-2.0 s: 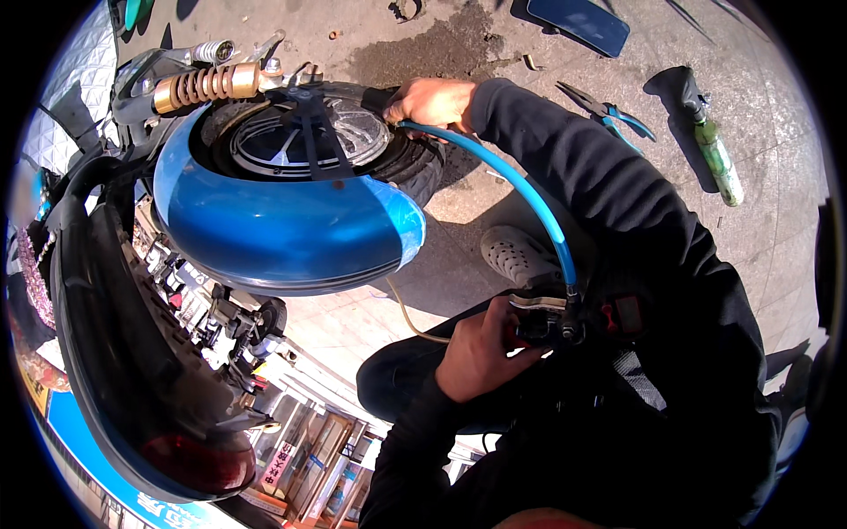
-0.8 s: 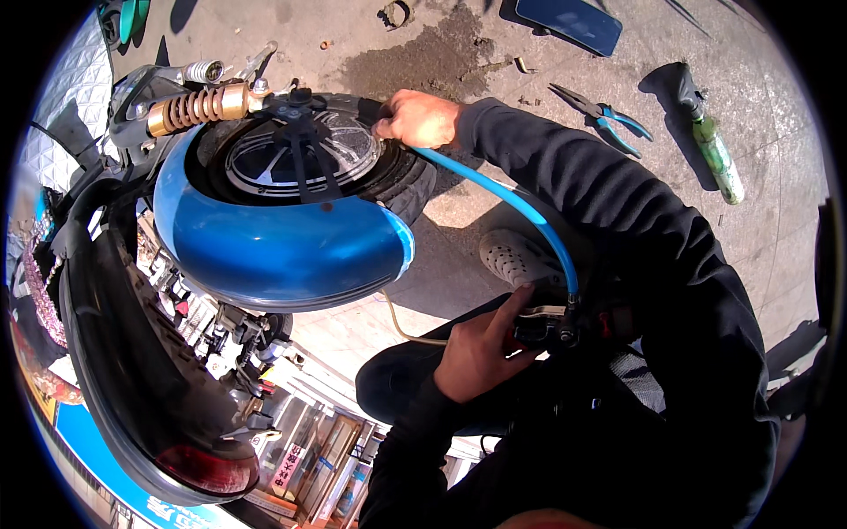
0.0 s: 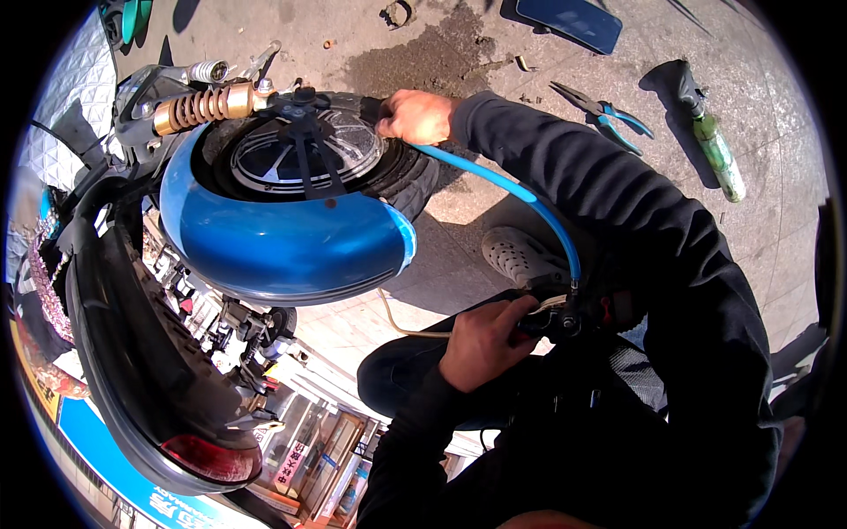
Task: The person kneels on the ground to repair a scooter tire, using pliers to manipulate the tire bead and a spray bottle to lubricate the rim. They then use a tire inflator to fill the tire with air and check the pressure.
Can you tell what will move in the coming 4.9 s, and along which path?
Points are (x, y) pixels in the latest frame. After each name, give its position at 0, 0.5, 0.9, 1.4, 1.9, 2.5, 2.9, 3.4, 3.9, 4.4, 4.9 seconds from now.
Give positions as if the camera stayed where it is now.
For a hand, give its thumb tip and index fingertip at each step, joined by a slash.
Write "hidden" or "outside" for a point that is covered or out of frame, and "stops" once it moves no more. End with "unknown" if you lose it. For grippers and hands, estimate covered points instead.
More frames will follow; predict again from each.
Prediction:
tire inflator with gauge and blue hose: (569, 317) (572, 319) (580, 313) (568, 300) (553, 269) (533, 218) stops
left hand: (529, 339)/(532, 300) (531, 337)/(537, 295) (533, 336)/(539, 293) (534, 337)/(537, 274) (530, 306)/(524, 256) (443, 198)/(409, 185) (416, 171)/(395, 179) (406, 185)/(389, 191) (422, 183)/(381, 182) (414, 177)/(388, 195) (394, 144)/(413, 120)
right hand: (378, 131)/(386, 129) (378, 131)/(384, 125) (375, 129)/(389, 130) (381, 104)/(382, 110) (391, 124)/(387, 126) (422, 117)/(423, 123) (409, 150)/(407, 159) (437, 156)/(403, 141) (436, 183)/(396, 174) (465, 128)/(454, 80) (426, 209)/(411, 165)

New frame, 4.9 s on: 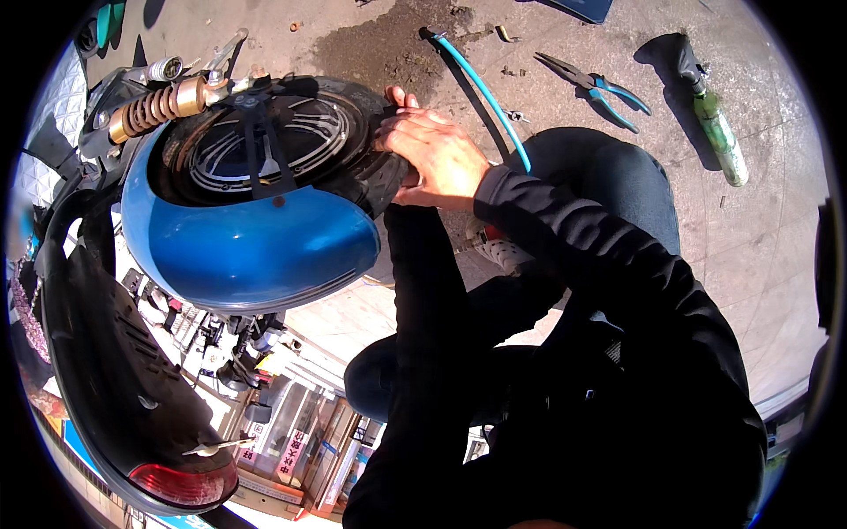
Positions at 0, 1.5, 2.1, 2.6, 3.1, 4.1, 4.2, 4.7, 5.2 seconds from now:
blue-handled needle-nose pliers: (592, 83) (592, 83) (592, 83) (599, 84) (448, 119) (430, 129) (433, 141) (426, 140) (452, 142)
left hand: (366, 125)/(385, 98) (380, 114)/(382, 118) (376, 114)/(377, 104) (384, 121)/(399, 92) (384, 129)/(395, 100) (380, 131)/(392, 99) (381, 132)/(392, 100) (377, 134)/(388, 99) (382, 110)/(386, 94)
right hand: (400, 193)/(382, 147) (412, 151)/(391, 144) (450, 151)/(400, 132) (635, 125)/(620, 75) (493, 130)/(476, 94) (483, 126)/(454, 99) (485, 142)/(449, 120) (477, 152)/(458, 124) (518, 150)/(499, 122)

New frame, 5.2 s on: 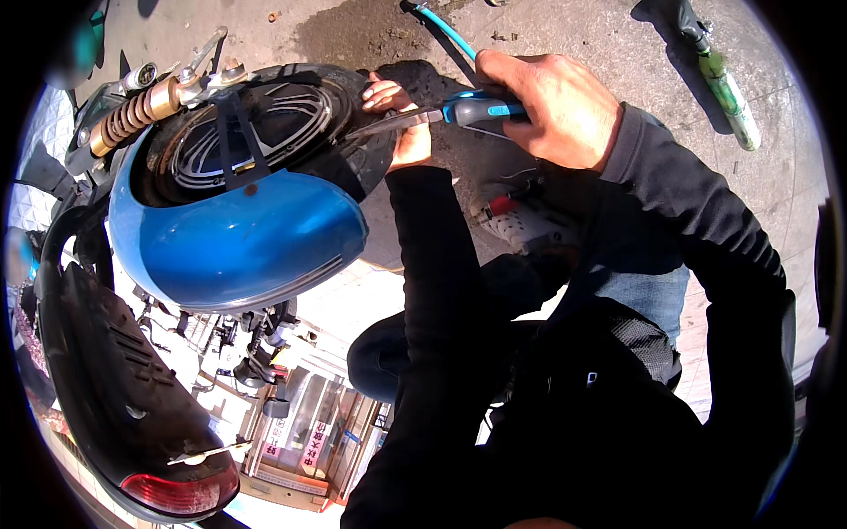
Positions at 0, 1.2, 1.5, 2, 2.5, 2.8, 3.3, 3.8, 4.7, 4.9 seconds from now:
blue-handled needle-nose pliers: (443, 114) (528, 58) (433, 104) (435, 119) (596, 54) (598, 52) (598, 52) (598, 52) (400, 75) (395, 91)
left hand: (368, 89)/(370, 72) (366, 95)/(371, 68) (371, 98)/(372, 71) (363, 106)/(366, 80) (382, 129)/(411, 92) (369, 97)/(382, 68) (373, 100)/(377, 76) (364, 120)/(366, 99) (367, 107)/(367, 98) (366, 115)/(367, 107)
right hand: (515, 117)/(492, 88) (591, 84)/(565, 56) (510, 98)/(484, 87) (497, 121)/(490, 115) (610, 107)/(601, 62) (458, 50)/(451, 6) (406, 24)/outside (399, 121)/(354, 126) (430, 81)/(432, 64) (418, 79)/(422, 71)

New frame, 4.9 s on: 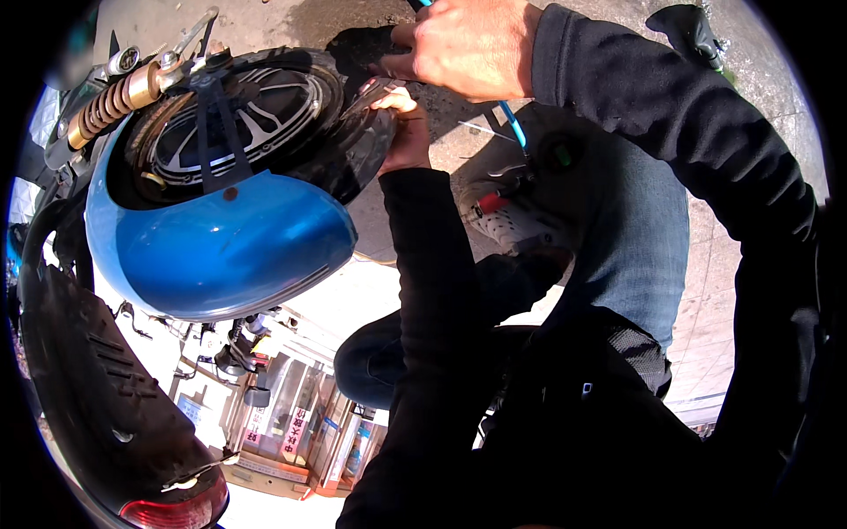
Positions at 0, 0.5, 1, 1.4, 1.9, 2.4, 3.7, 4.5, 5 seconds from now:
blue-handled needle-nose pliers: (393, 82) (383, 70) (391, 82) (391, 73) (385, 74) (376, 72) (385, 103) (412, 106) (487, 73)
left hand: (359, 104)/(359, 95) (350, 104)/(359, 84) (353, 100)/(354, 98) (357, 100)/(354, 95) (359, 100)/(360, 93) (355, 97)/(356, 84) (360, 103)/(365, 80) (359, 90)/(362, 62) (366, 89)/(367, 62)
right hand: (419, 70)/(423, 61) (408, 59)/(410, 50) (439, 78)/(410, 59) (423, 72)/(427, 62) (415, 69)/(419, 61) (416, 62)/(415, 52) (431, 99)/(384, 77) (465, 111)/(410, 83) (520, 97)/(466, 54)

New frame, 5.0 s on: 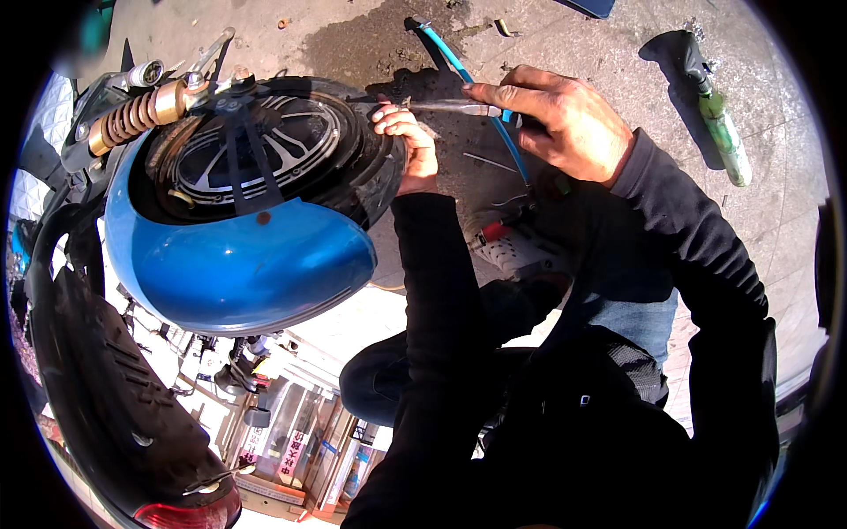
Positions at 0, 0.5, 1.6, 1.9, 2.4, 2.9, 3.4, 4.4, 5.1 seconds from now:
tire inflator with gauge and blue hose: (528, 206) (528, 206) (529, 193) (523, 199) (516, 199) (516, 187) (538, 173) (527, 173) (538, 189)
blue-handled needle-nose pliers: (492, 110) (601, 94) (616, 123) stops
left hand: (377, 121)/(379, 95) (407, 161)/(384, 151) (401, 189)/(363, 184) (411, 184)/(357, 186) (397, 197)/(373, 186) (401, 187)/(343, 189) (407, 184)/(370, 169) (402, 164)/(376, 155) (393, 181)/(380, 178)
right hand: (521, 132)/(474, 92) (611, 113)/(602, 82) (374, 86)/(366, 74) (366, 104)/(364, 93) (365, 108)/(358, 94) (335, 95)/(342, 90) (499, 218)/(484, 199) (497, 196)/(498, 183) (505, 212)/(496, 199)

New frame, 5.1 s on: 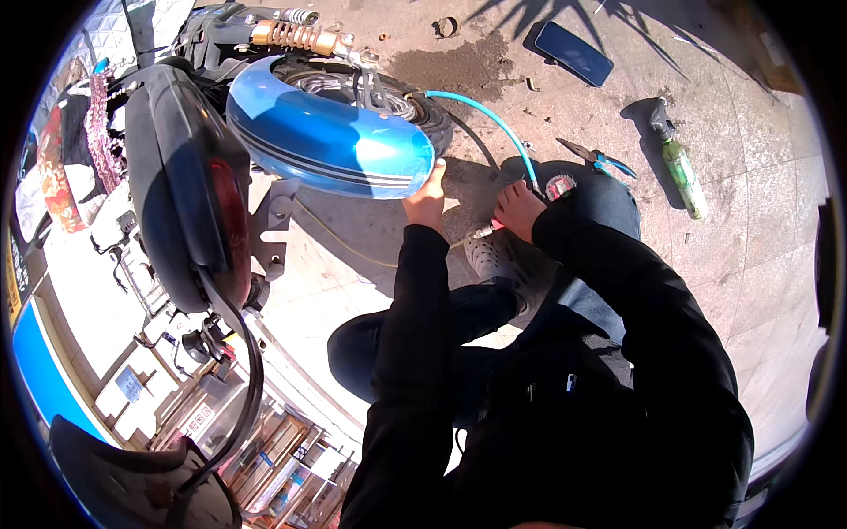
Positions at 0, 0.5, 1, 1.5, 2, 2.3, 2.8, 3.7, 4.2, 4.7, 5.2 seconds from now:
tire inflator with gauge and blue hose: (537, 198) (564, 187) (601, 196) (565, 188) (578, 203) (610, 208) (631, 235) (635, 263) (645, 246) (643, 243) (622, 240)
left hand: (436, 164)/(426, 162) (467, 133)/(468, 134) (577, 201)/(573, 200) (488, 215)/(478, 190) (391, 100)/(376, 93) (420, 71)/(415, 63) (453, 95)/(473, 91) (453, 108)/(470, 103) (450, 97)/(466, 92) (474, 86)/(483, 85) (472, 82)/(473, 82)
right hand: (508, 220)/(503, 209) (544, 201)/(540, 191) (589, 215)/(593, 188) (588, 174)/(588, 146) (575, 193)/(562, 204) (610, 194)/(595, 211) (648, 215)/(637, 218) (646, 246)/(635, 256) (645, 232)/(624, 250) (639, 229)/(621, 255) (618, 228)/(606, 256)

